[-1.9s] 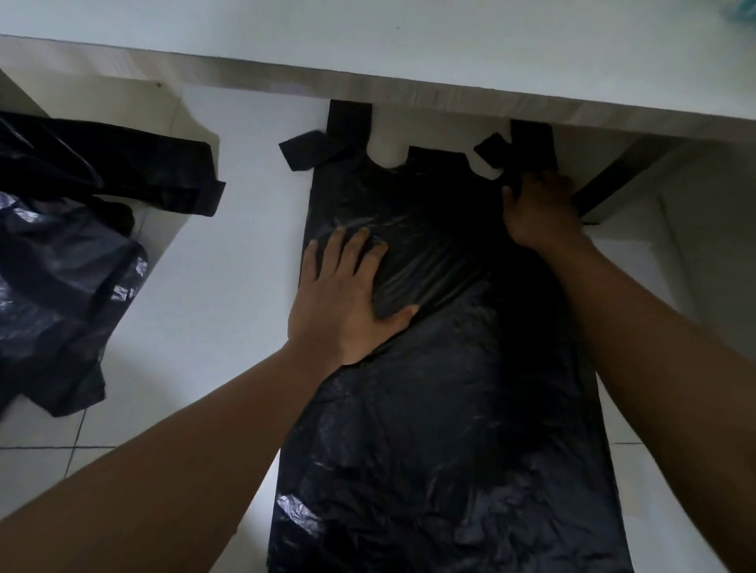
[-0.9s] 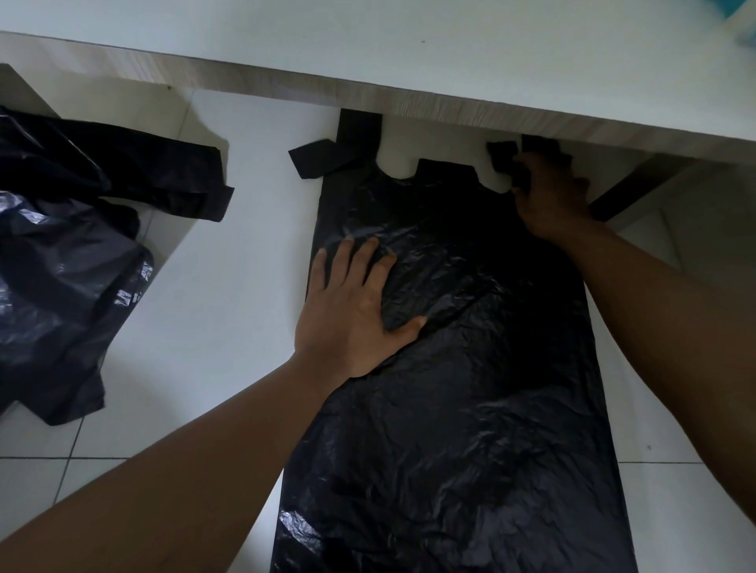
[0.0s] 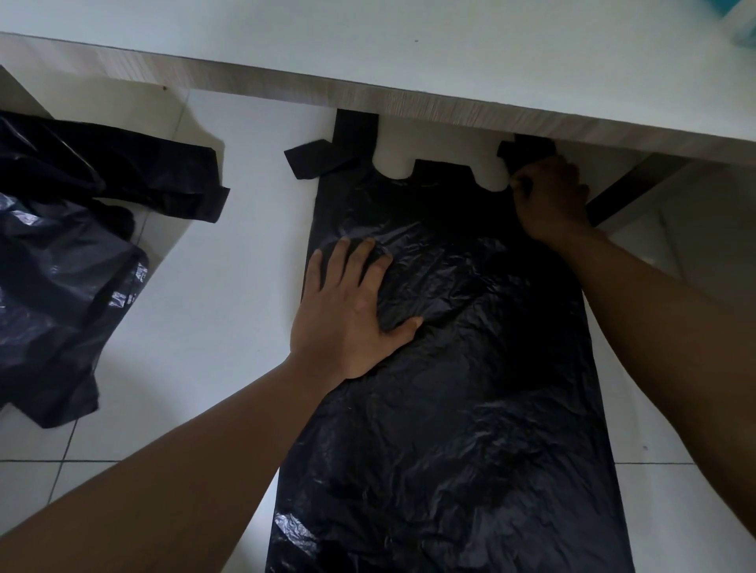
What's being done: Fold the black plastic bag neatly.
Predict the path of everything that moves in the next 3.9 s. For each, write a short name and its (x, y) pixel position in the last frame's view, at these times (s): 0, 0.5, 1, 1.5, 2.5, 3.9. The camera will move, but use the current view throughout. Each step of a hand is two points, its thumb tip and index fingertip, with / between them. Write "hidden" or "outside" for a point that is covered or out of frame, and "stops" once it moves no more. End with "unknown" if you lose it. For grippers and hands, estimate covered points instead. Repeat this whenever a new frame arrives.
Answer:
left hand: (421, 314)/(388, 251) (420, 315)/(388, 251) (420, 314)/(388, 251) (419, 315)/(388, 252) (412, 306)/(379, 271) (381, 415)/(357, 357)
right hand: (518, 182)/(517, 183) (544, 140)/(543, 146) (547, 133)/(553, 127) (400, 182)/(385, 181) (451, 346)/(453, 324) (583, 384)/(589, 354)

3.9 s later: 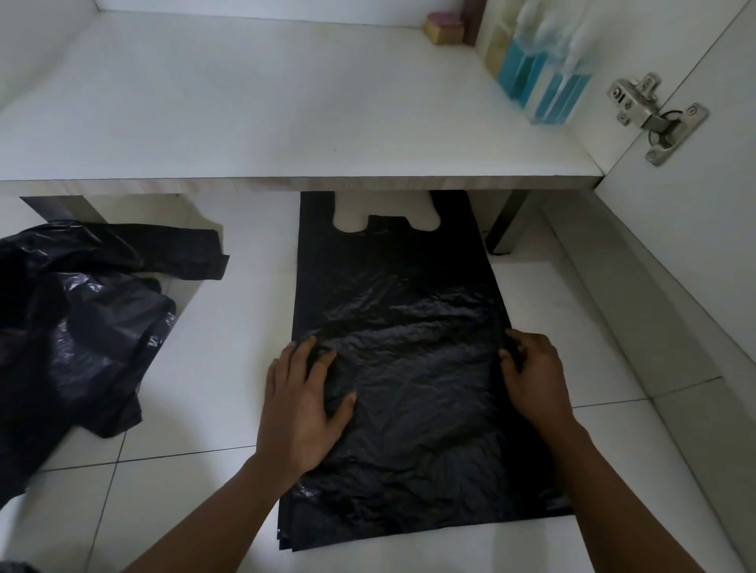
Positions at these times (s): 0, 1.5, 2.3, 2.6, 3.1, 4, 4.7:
black plastic bag: (416, 360) (402, 333) stops
black plastic bag: (77, 343) (77, 343) (84, 356) (104, 357) (105, 366) (111, 359) (148, 336)
left hand: (354, 392)/(333, 357) (290, 318)/(269, 280) (97, 315)/(102, 312) (67, 309)/(64, 300) (31, 326)/outside (33, 280)/outside outside
right hand: (502, 352)/(504, 331) (341, 289)/(341, 280) (133, 284)/(143, 271) (107, 286)/(141, 268) (121, 325)/(93, 285) (129, 299)/(119, 298) (230, 280)/(212, 268)

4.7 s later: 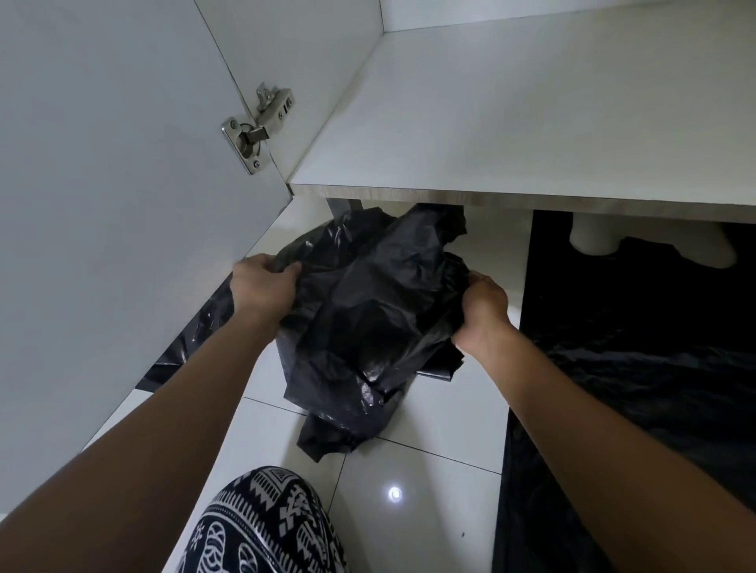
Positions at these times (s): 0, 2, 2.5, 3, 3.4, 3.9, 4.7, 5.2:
black plastic bag: (366, 319) (638, 432) (679, 459) (717, 455) (748, 474) (740, 482) (721, 456) (707, 456)
left hand: (299, 262)/(292, 270) (552, 332)/(591, 329) (528, 291)/(529, 287) (576, 347)/(549, 360) (580, 408)/(541, 321) (576, 421)/(530, 364) (647, 541)/(606, 463) (648, 547)/(601, 461)
right hand: (463, 290)/(448, 276) (644, 318)/(610, 337) outside outside outside outside (693, 504)/(691, 469) outside

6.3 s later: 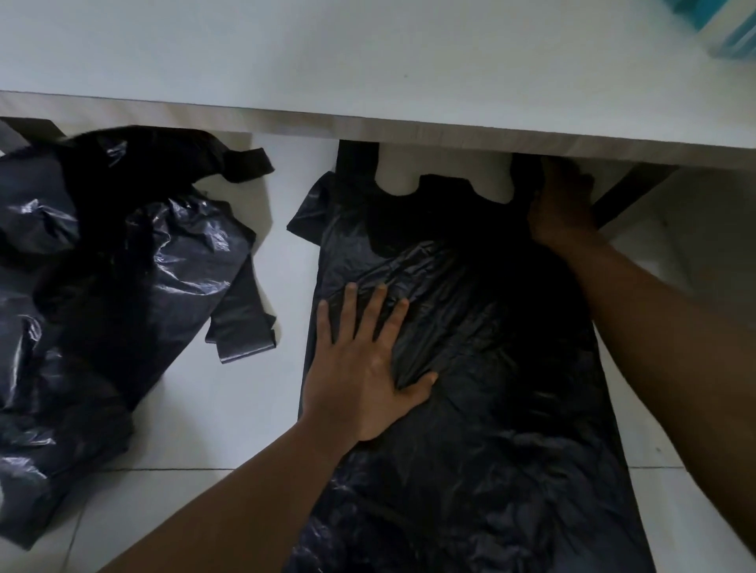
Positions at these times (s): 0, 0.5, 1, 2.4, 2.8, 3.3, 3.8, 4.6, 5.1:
black plastic bag: (455, 390) (453, 392) (454, 385) (441, 390) (450, 394) (450, 401) (464, 420) (476, 431) (464, 431)
left hand: (434, 370)/(402, 294) (434, 369)/(402, 295) (433, 369)/(400, 296) (431, 369)/(401, 294) (433, 371)/(400, 297) (438, 376)/(394, 294) (373, 375)/(362, 328) (364, 355)/(343, 312) (382, 385)/(370, 340)

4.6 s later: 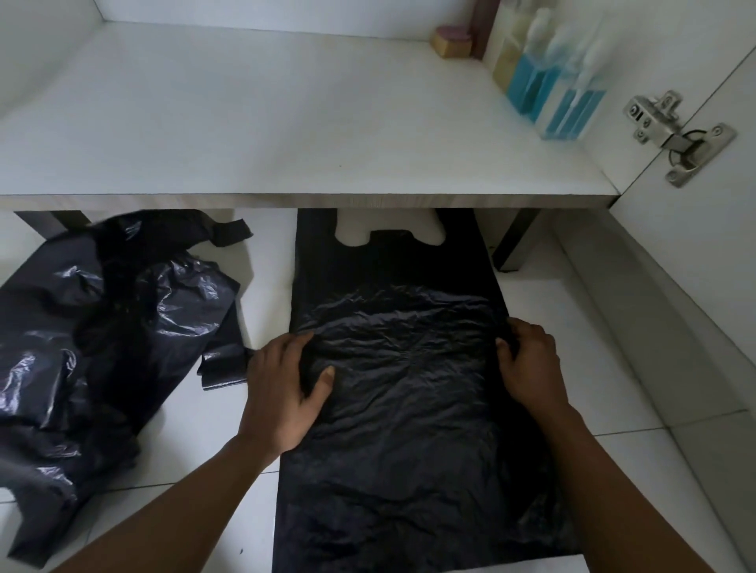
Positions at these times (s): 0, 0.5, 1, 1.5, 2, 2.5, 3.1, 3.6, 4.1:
black plastic bag: (408, 396) (399, 397) (380, 377) (380, 377) (380, 377) (380, 377) (380, 377) hidden hidden
black plastic bag: (94, 348) (94, 348) (94, 348) (109, 366) (91, 378) (147, 353) (252, 338) (370, 408) (413, 388)
black plastic bag: hidden hidden hidden hidden hidden hidden (148, 501) (142, 440) (142, 440)
left hand: (330, 366)/(313, 337) (348, 390)/(337, 359) (330, 376)/(314, 342) (65, 294)/(48, 279) (69, 266)/(108, 283) (68, 264)/(72, 289) (190, 261)/(210, 274) (278, 300)/(265, 291) (378, 377)/(357, 319)
right hand: (502, 339)/(506, 320) (427, 346)/(429, 331) (402, 333)/(403, 320) (101, 336)/(121, 299) (96, 305)/(78, 315) (254, 239)/(195, 242) (293, 260)/(251, 263) (466, 311)/(452, 316) (508, 342)/(490, 325)

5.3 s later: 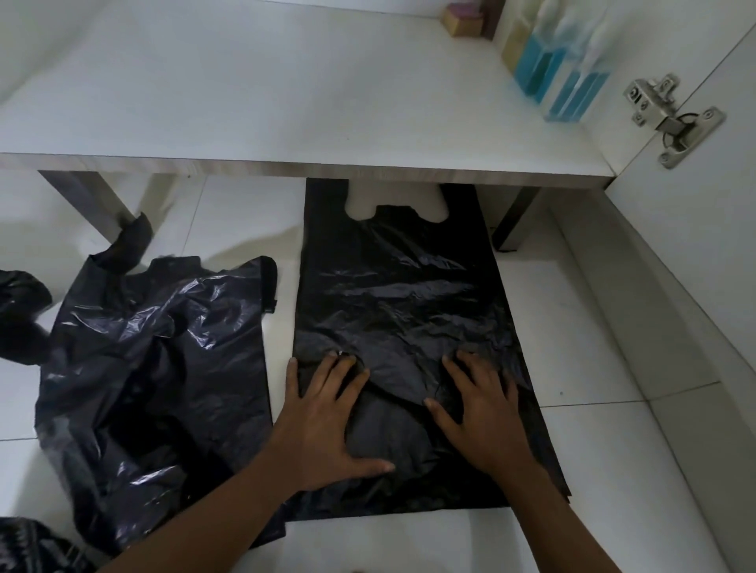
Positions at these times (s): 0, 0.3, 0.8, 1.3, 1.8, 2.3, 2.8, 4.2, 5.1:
black plastic bag: (159, 396) (159, 396) (159, 396) (159, 396) (159, 396) (159, 396) (159, 396) (319, 279) (403, 350)
left hand: (392, 462)/(365, 375) (394, 496)/(363, 380) (396, 497)/(365, 380) (382, 315)/(369, 291) (391, 340)/(357, 288) (390, 336)/(354, 287) (305, 290)/(287, 266) (198, 219)/(223, 168) (324, 253)/(303, 226)
right hand: (429, 398)/(445, 359) (436, 394)/(449, 354) (491, 389)/(505, 353) (436, 320)/(435, 307) (430, 220)/(446, 209) (413, 274)/(414, 266) (373, 276)/(376, 276) (447, 201)/(487, 130) (456, 233)/(495, 219)

